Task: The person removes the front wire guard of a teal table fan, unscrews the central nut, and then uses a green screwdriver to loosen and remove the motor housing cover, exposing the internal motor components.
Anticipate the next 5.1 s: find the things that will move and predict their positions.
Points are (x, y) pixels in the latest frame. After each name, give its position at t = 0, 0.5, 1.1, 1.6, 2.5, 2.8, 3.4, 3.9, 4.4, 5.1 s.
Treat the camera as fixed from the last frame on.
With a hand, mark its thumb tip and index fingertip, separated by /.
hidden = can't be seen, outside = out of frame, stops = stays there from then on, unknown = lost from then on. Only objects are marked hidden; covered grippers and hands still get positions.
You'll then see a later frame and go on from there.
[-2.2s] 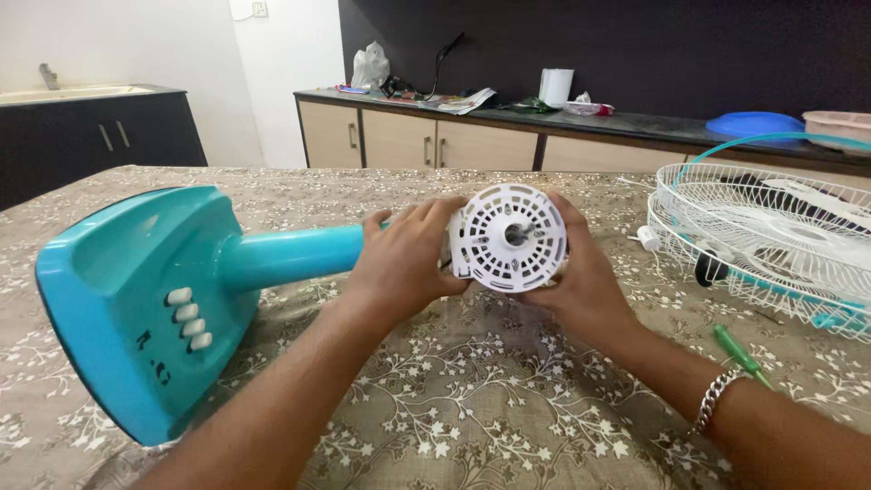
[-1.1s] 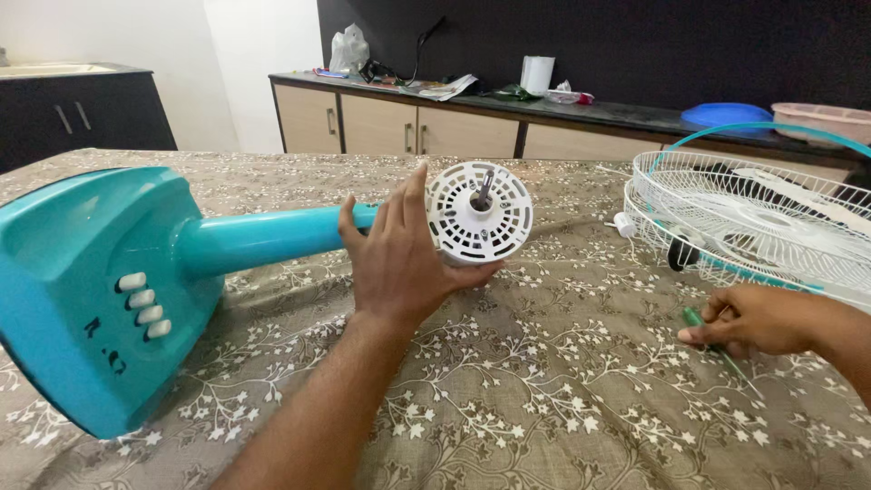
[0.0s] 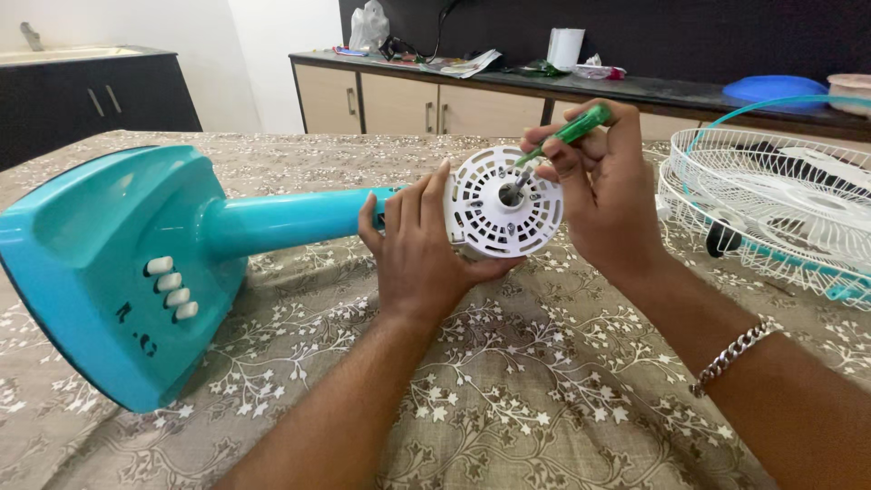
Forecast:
green screwdriver: (561, 137) (562, 137) (562, 142) (539, 145) (543, 141) stops
right hand: (554, 140)/(570, 118) (553, 141)/(572, 119) (556, 141)/(580, 123) (520, 150)/(531, 102) (532, 141)/(532, 109) (542, 132)/(541, 99) (536, 138)/(539, 110) (536, 142)/(547, 92) (551, 145)/(557, 103) (544, 146)/(558, 119)

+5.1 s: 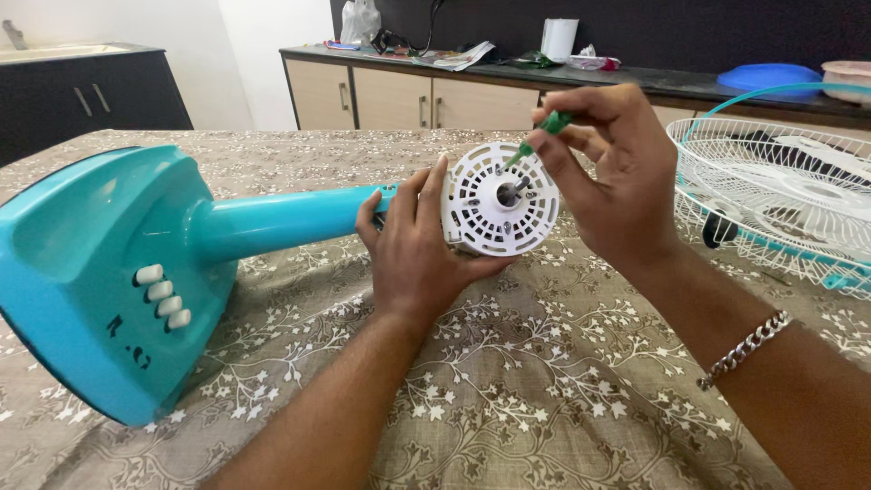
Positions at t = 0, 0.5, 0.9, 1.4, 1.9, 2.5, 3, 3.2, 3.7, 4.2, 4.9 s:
green screwdriver: (539, 136) (534, 139) (540, 137) (545, 144) (548, 129) (542, 137) (588, 105) (598, 103) (541, 95) (522, 79) (582, 82)
right hand: (536, 141)/(551, 113) (543, 149)/(545, 119) (545, 144)/(548, 110) (532, 152)/(543, 115) (538, 135)/(543, 92) (539, 145)/(537, 96) (598, 89)/(595, 65) (623, 75)/(611, 65) (544, 76)/(542, 37) (498, 57)/(506, 56) (597, 35)/(569, 56)

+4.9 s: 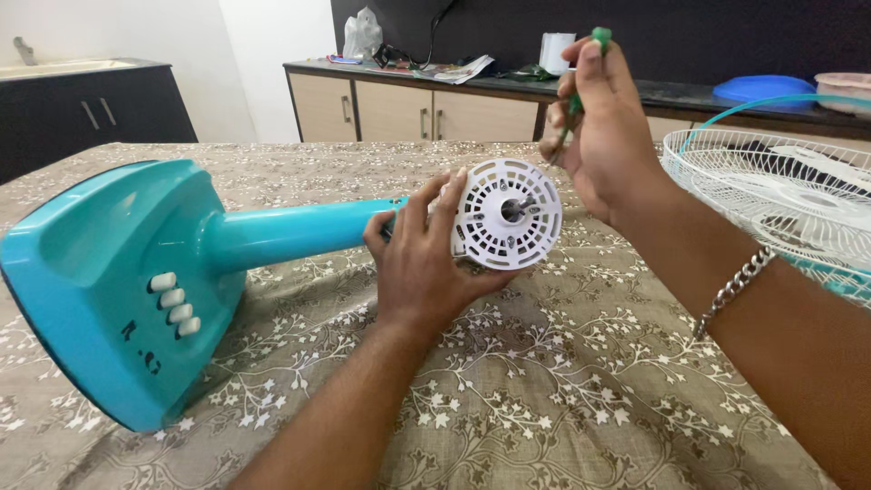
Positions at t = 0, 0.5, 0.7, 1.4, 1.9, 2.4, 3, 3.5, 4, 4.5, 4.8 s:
green screwdriver: (577, 99) (559, 200) (552, 199) (519, 214) (615, 182) (657, 265) (651, 249) (653, 144) (600, 146) (580, 161) (583, 159)
left hand: (517, 288)/(455, 171) (516, 299)/(479, 184) (511, 299)/(478, 185) (509, 297)/(473, 183) (513, 295)/(467, 177) (512, 287)/(464, 172) (505, 286)/(466, 167) (513, 276)/(464, 151) (509, 267)/(461, 168) (516, 264)/(440, 169) (516, 269)/(441, 168)
right hand: (591, 56)/(564, 74) (529, 224)/(533, 212) (519, 222)/(525, 209) (523, 216)/(522, 191) (590, 192)/(594, 184) (628, 293)/(637, 289) (629, 264)/(637, 267) (645, 142)/(625, 135) (590, 144)/(587, 127) (565, 162)/(571, 150) (567, 161)/(574, 148)

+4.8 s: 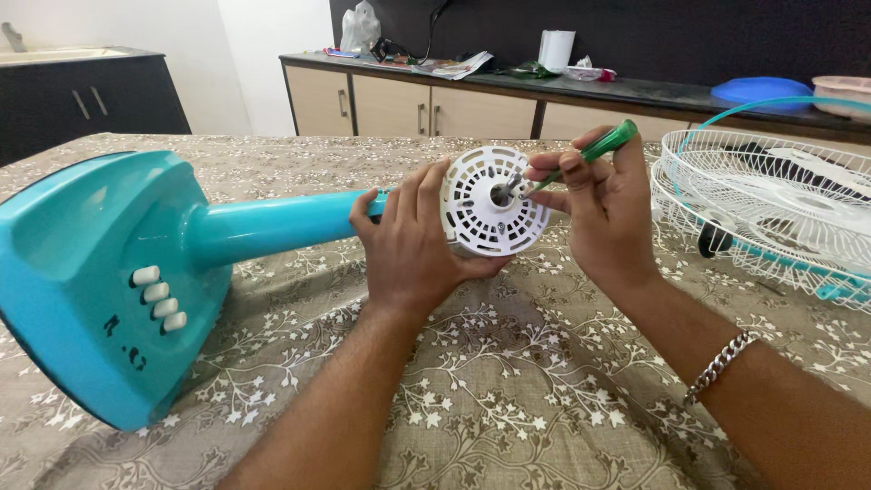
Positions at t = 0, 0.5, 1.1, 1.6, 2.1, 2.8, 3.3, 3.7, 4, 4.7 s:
green screwdriver: (585, 155) (549, 152) (552, 159) (566, 157) (562, 161) (560, 171) (560, 167) (556, 168) (559, 158) (567, 165)
right hand: (569, 157)/(576, 144) (529, 160)/(554, 93) (552, 155)/(549, 120) (570, 146)/(573, 108) (570, 163)/(577, 122) (562, 173)/(563, 150) (548, 179)/(556, 135) (565, 172)/(568, 137) (568, 153)/(580, 118) (569, 156)/(581, 125)

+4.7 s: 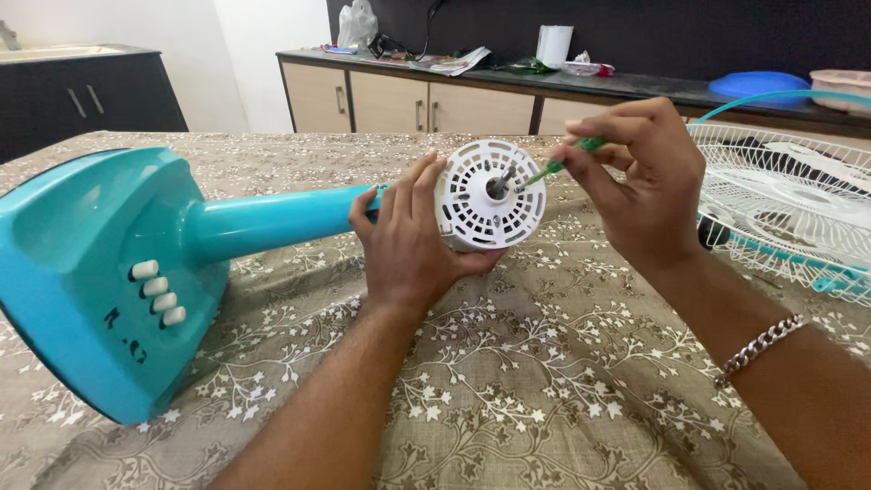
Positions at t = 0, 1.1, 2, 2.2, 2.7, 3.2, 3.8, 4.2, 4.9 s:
green screwdriver: (563, 159) (559, 163) (556, 157) (558, 158) (555, 162) (558, 157) (559, 166) (557, 164) (600, 126)
right hand: (565, 150)/(578, 119) (559, 168)/(573, 130) (555, 158)/(563, 120) (553, 163)/(560, 124) (544, 160)/(554, 123) (555, 156)/(559, 121) (548, 171)/(562, 133) (550, 168)/(567, 131) (606, 121)/(587, 92)

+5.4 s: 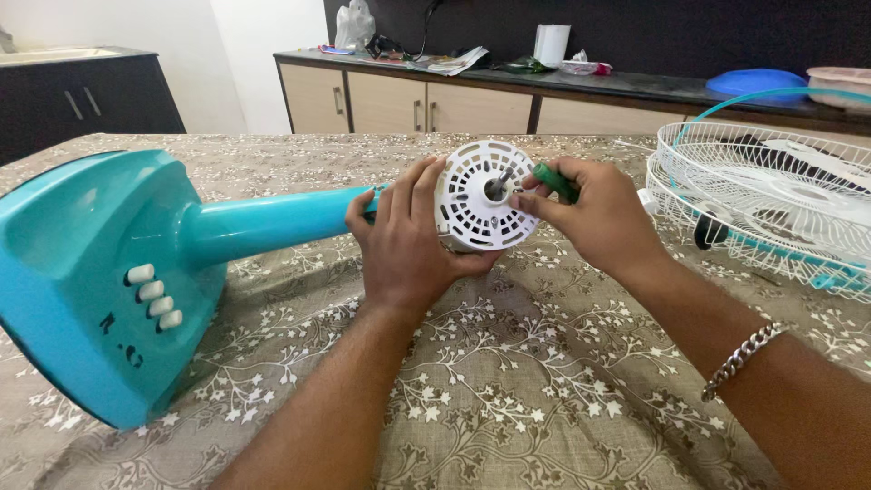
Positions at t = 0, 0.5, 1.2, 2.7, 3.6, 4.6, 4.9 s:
green screwdriver: (555, 182) (539, 192) (542, 195) (544, 197) (543, 198) (537, 202) (542, 206)
right hand: (516, 205)/(532, 198) (521, 203)/(532, 188) (524, 199)/(533, 191) (513, 209)/(536, 196) (519, 211)/(536, 199) (531, 207)/(531, 189) (507, 227)/(531, 198)

